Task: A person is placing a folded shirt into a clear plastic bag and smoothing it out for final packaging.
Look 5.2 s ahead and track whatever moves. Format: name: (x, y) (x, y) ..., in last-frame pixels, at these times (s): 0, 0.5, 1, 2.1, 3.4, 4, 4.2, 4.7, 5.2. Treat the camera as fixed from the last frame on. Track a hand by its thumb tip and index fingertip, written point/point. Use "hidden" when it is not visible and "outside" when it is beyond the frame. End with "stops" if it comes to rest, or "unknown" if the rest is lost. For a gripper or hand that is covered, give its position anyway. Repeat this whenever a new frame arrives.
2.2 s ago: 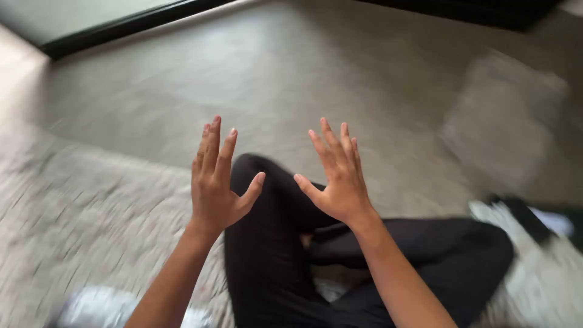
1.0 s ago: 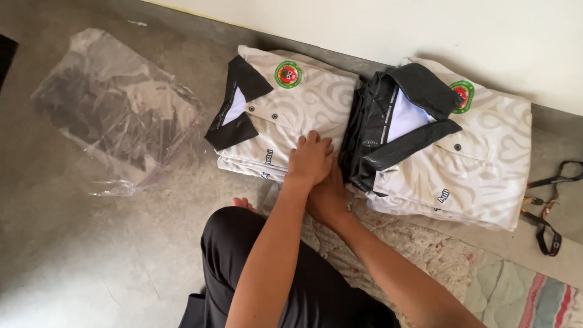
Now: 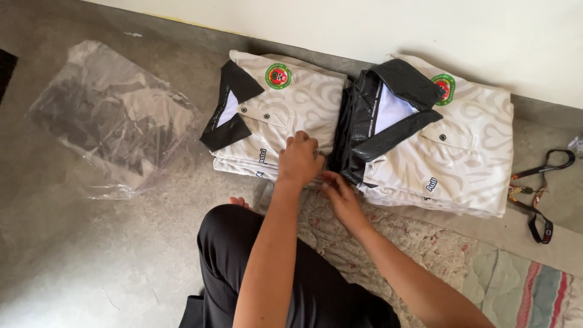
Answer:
folded white polo shirt with black collar: (281, 117) (282, 120) (277, 106) (282, 114) (282, 125) (273, 132) (272, 132) (253, 126) (169, 185)
left hand: (319, 158)/(316, 151) (310, 156)/(297, 157) (222, 124)/(260, 134) (215, 108)/(219, 141) (272, 150)/(265, 130) (218, 149)/(203, 146) (219, 153)/(201, 146) (196, 160)/(175, 150) (105, 250)/(84, 243)
right hand: (322, 185)/(320, 174) (309, 139)/(310, 146) (314, 105)/(316, 111) (277, 149)/(284, 168) (252, 88)/(244, 62) (241, 91)/(234, 66) (233, 89)/(227, 68) (197, 88)/(184, 70) (86, 178)/(56, 167)

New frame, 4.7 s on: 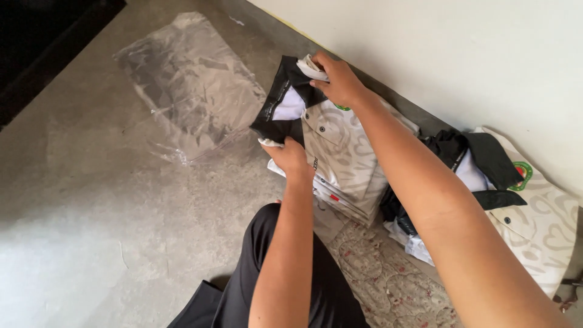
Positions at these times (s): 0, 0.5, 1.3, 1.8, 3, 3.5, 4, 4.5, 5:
folded white polo shirt with black collar: (332, 135) (235, 165) (128, 267) (120, 256) (132, 262) (123, 261) (126, 258) (121, 283) (116, 285)
left hand: (287, 143)/(271, 129) (185, 189)/(170, 176) (60, 279)/(43, 280) (77, 277)/(32, 277) (178, 284)/(146, 271) (167, 289)/(131, 283) (167, 288)/(162, 282) (121, 307)/(113, 305) (70, 306)/(42, 314)
right hand: (315, 85)/(314, 67) (203, 122)/(191, 104) (104, 223)/(113, 200) (137, 207)/(144, 182) (187, 286)/(172, 263) (189, 268)/(172, 253) (180, 272)/(170, 268) (152, 300)/(161, 280) (135, 245)/(131, 223)

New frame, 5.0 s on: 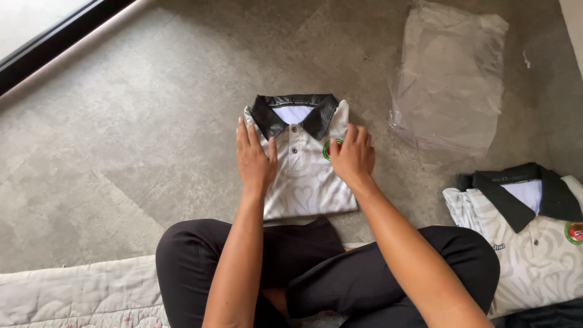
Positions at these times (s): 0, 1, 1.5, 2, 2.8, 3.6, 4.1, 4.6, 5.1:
left hand: (272, 139)/(252, 125) (298, 150)/(278, 127) (305, 156)/(289, 130) (310, 166)/(300, 146) (311, 167)/(297, 148) (308, 166)/(297, 144) (275, 174)/(260, 159) (244, 170)/(244, 169) (262, 175)/(253, 174)
right hand: (333, 144)/(349, 127) (312, 156)/(322, 132) (308, 162)/(320, 135) (309, 170)/(317, 140) (311, 172)/(319, 143) (317, 158)/(335, 136) (331, 168)/(343, 150) (340, 167)/(351, 159) (344, 164)/(350, 166)

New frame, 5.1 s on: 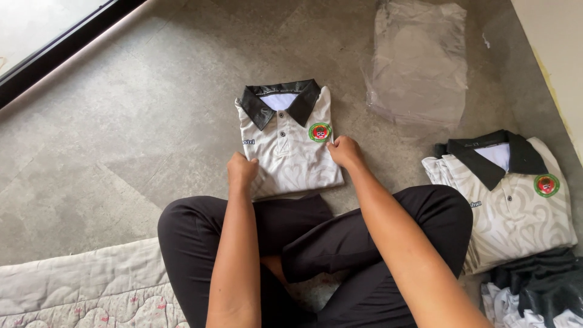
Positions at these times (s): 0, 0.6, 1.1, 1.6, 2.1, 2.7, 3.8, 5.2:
folded white polo shirt with black collar: (287, 141) (297, 133) stops
single clear plastic bag: (419, 64) (419, 64) (419, 64) (417, 67) (431, 62) (418, 73) (425, 66) (415, 76)
left hand: (254, 162)/(245, 162) (312, 135)/(309, 128) (398, 112)/(402, 111) (388, 110)/(388, 112) (433, 85)/(434, 85) (378, 121)/(382, 109) (389, 96)/(387, 91) (390, 116)/(390, 105)
right hand: (329, 146)/(334, 148) (360, 126)/(367, 139) (422, 120)/(421, 126) (427, 121)/(423, 129) (416, 113)/(412, 105) (417, 112)/(425, 100) (415, 105)/(411, 104) (407, 94)/(404, 102)

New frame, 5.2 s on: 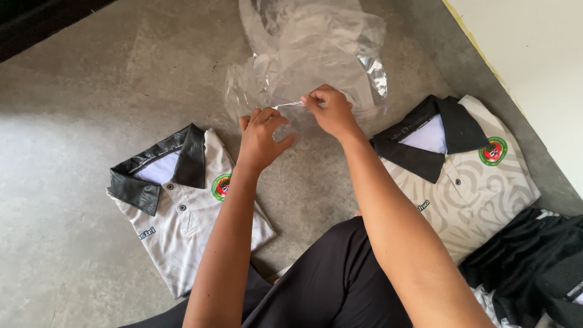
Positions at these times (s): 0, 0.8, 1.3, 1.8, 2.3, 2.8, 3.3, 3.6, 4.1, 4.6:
single clear plastic bag: (305, 71) (306, 65) (306, 65) (306, 66) (303, 65) (307, 66) (305, 64) (306, 64) (314, 88) (300, 139)
stack of clear plastic bags: (314, 50) (315, 49) (315, 49) (317, 50) (314, 50) (316, 52) (316, 51) (315, 49) (325, 54) (308, 69)
left hand: (293, 137)/(286, 126) (284, 109)/(278, 96) (283, 109)/(287, 104) (291, 117)/(284, 118) (288, 109)/(279, 118) (281, 149)/(286, 131) (282, 118)/(277, 94) (285, 128)/(287, 111) (286, 171)/(288, 162) (261, 229)/(267, 225)
right hand: (305, 98)/(306, 107) (309, 107)/(304, 99) (315, 92)/(311, 95) (317, 90)/(312, 94) (311, 91)/(308, 88) (315, 92)/(306, 87) (298, 106)/(300, 81) (301, 107)/(294, 104) (320, 99)/(321, 87) (325, 98)/(332, 82)

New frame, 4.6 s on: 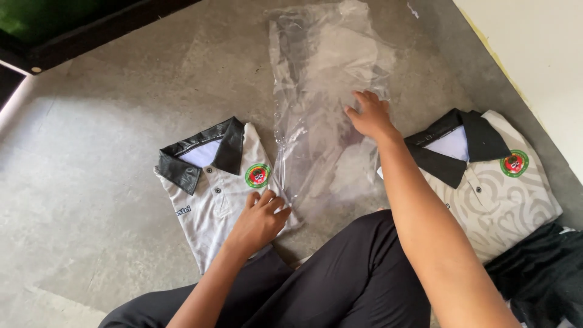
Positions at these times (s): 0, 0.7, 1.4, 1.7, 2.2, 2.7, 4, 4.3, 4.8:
single clear plastic bag: (323, 137) (249, 210) (223, 193) (218, 190) (221, 189) (223, 193) (220, 197) (228, 194) (228, 188)
stack of clear plastic bags: (332, 82) (328, 80) (324, 77) (326, 73) (324, 79) (326, 93) stops
left hand: (281, 216)/(286, 214) (169, 264)/(173, 248) (179, 253)/(161, 245) (184, 256)/(173, 233) (186, 252)/(178, 232) (180, 247)/(172, 233) (192, 258)/(189, 225) (195, 256)/(195, 226) (192, 258)/(194, 228)
right hand: (346, 106)/(353, 94) (346, 122)/(356, 102) (296, 141)/(309, 102) (305, 142)/(316, 102) (342, 104)/(358, 115) (287, 131)/(289, 102) (263, 149)/(272, 130) (298, 151)/(298, 146) (298, 138)/(296, 137)

